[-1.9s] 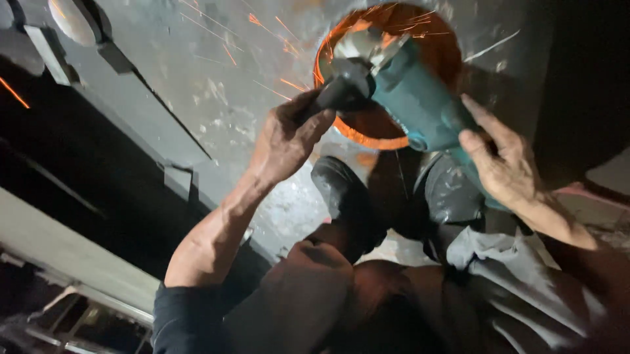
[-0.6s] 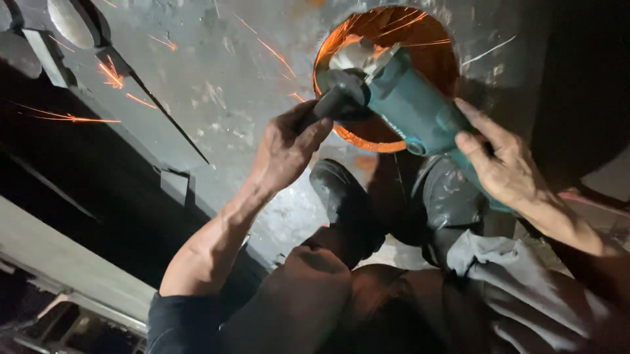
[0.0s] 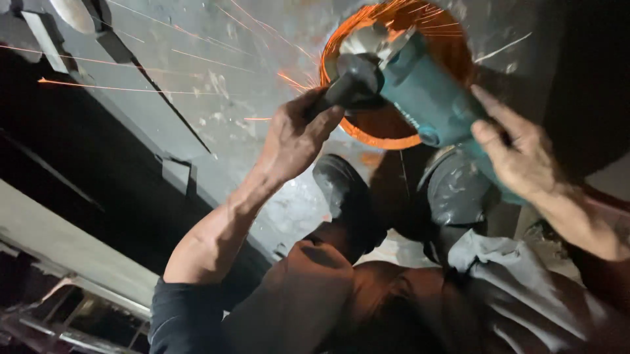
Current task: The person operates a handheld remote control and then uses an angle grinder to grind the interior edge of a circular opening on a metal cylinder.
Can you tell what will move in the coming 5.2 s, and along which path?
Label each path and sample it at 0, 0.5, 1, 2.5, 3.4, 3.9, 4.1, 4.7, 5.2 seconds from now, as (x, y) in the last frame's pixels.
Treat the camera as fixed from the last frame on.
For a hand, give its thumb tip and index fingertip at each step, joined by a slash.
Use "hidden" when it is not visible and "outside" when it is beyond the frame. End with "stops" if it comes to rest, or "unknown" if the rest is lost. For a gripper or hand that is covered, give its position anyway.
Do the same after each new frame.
teal angle grinder: (428, 95) (421, 101) (424, 97) (422, 98) (428, 87) (427, 98) (438, 117) (427, 111) (432, 112)
left hand: (336, 113)/(333, 96) (335, 112)/(330, 98) (333, 117)/(332, 107) (335, 116)/(335, 109) (334, 109)/(333, 95) (337, 122)/(335, 112) (350, 143)/(351, 138) (341, 137)/(346, 140) (340, 133)/(344, 129)
right hand: (472, 127)/(472, 91) (465, 128)/(465, 92) (470, 122)/(471, 85) (470, 122)/(468, 87) (472, 123)/(470, 89) (474, 125)/(473, 89) (487, 133)/(485, 105) (482, 122)/(478, 93) (481, 131)/(481, 101)

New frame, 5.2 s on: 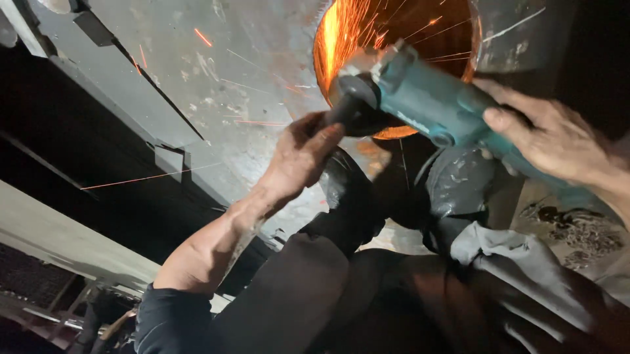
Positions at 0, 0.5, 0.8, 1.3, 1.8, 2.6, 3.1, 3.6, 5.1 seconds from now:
teal angle grinder: (435, 99) (428, 99) (426, 99) (428, 102) (431, 103) (429, 84) (425, 95) (428, 80) (427, 86)
left hand: (336, 124)/(341, 119) (335, 124)/(336, 112) (334, 124)/(335, 114) (334, 120)/(333, 108) (341, 135)/(340, 124) (330, 117)/(329, 107) (330, 112)/(328, 99) (326, 110)/(323, 94) (327, 96)/(324, 77)
right hand: (487, 119)/(488, 85) (478, 125)/(477, 89) (478, 123)/(477, 90) (476, 122)/(475, 86) (487, 121)/(495, 90) (480, 113)/(483, 78) (472, 118)/(471, 80) (477, 116)/(475, 78) (473, 117)/(470, 82)

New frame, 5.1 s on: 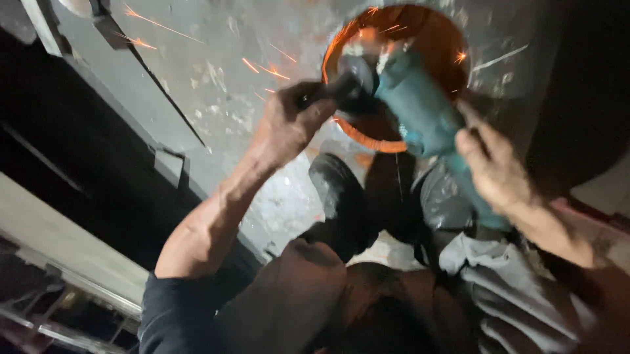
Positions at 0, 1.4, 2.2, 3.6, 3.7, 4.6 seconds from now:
teal angle grinder: (419, 106) (422, 107) (462, 136) (410, 121) (418, 121) (427, 117)
left hand: (331, 110)/(328, 93) (337, 100)/(333, 84) (360, 165)/(356, 157) (335, 113)/(327, 96) (336, 113)/(330, 95) (342, 98)/(332, 81)
right hand: (460, 135)/(459, 105) (459, 140)/(460, 109) (484, 191)/(509, 117) (408, 179)/(446, 128) stops

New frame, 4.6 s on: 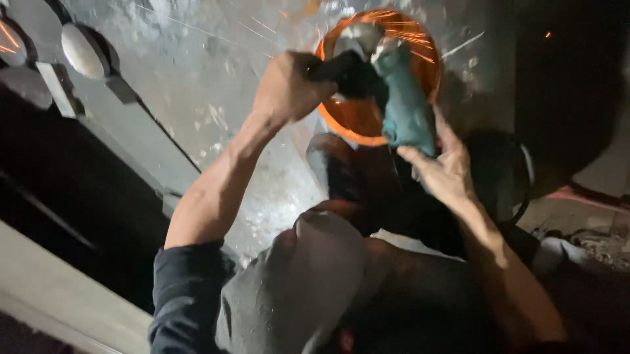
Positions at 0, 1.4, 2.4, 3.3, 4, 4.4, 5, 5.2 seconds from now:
teal angle grinder: (404, 98) (392, 103) (399, 109) (405, 104) (400, 107) (391, 112) (392, 115) (403, 105)

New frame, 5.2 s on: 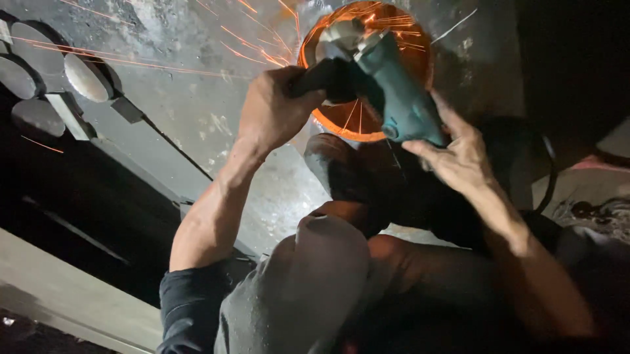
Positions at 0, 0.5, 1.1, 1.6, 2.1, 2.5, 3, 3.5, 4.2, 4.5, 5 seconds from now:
teal angle grinder: (398, 91) (395, 98) (390, 100) (397, 90) (395, 98) (390, 98) (400, 91) (392, 93) (390, 94) (388, 99) (395, 93)
left hand: (318, 93)/(308, 79) (318, 96)/(308, 82) (316, 103)/(307, 89) (316, 101)/(306, 85) (316, 100)/(306, 85) (316, 99)/(308, 86) (317, 97)/(307, 82) (316, 98)/(308, 83) (315, 98)/(306, 85) (314, 104)/(305, 94) (313, 106)/(304, 96)

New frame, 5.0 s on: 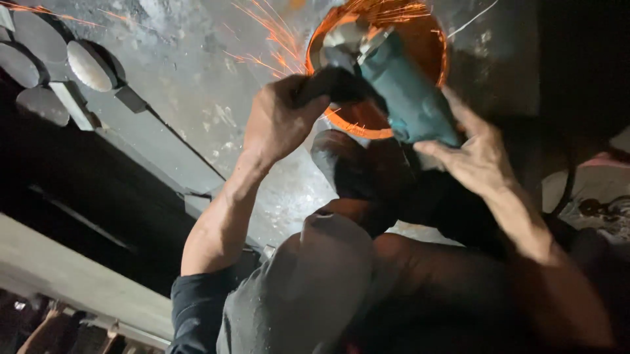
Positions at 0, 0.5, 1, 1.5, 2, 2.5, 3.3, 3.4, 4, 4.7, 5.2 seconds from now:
teal angle grinder: (406, 90) (397, 99) (399, 99) (397, 98) (395, 107) (399, 94) (402, 98) (406, 92) (394, 103) (402, 94) (412, 84)
left hand: (321, 104)/(311, 92) (320, 103)/(311, 88) (320, 107)/(310, 90) (319, 110)/(310, 94) (319, 110)/(311, 97) (320, 103)/(312, 88) (321, 108)/(311, 93) (321, 108)/(312, 93) (320, 108)/(312, 94) (319, 110)/(309, 102) (322, 120)/(317, 110)
right hand: (415, 152)/(437, 91) (413, 154)/(437, 95) (412, 157)/(433, 97) (411, 155)/(435, 95) (408, 156)/(432, 96) (411, 153)/(436, 91) (414, 150)/(438, 88) (418, 149)/(442, 87) (411, 157)/(431, 96) (418, 152)/(437, 90) (438, 146)/(452, 81)

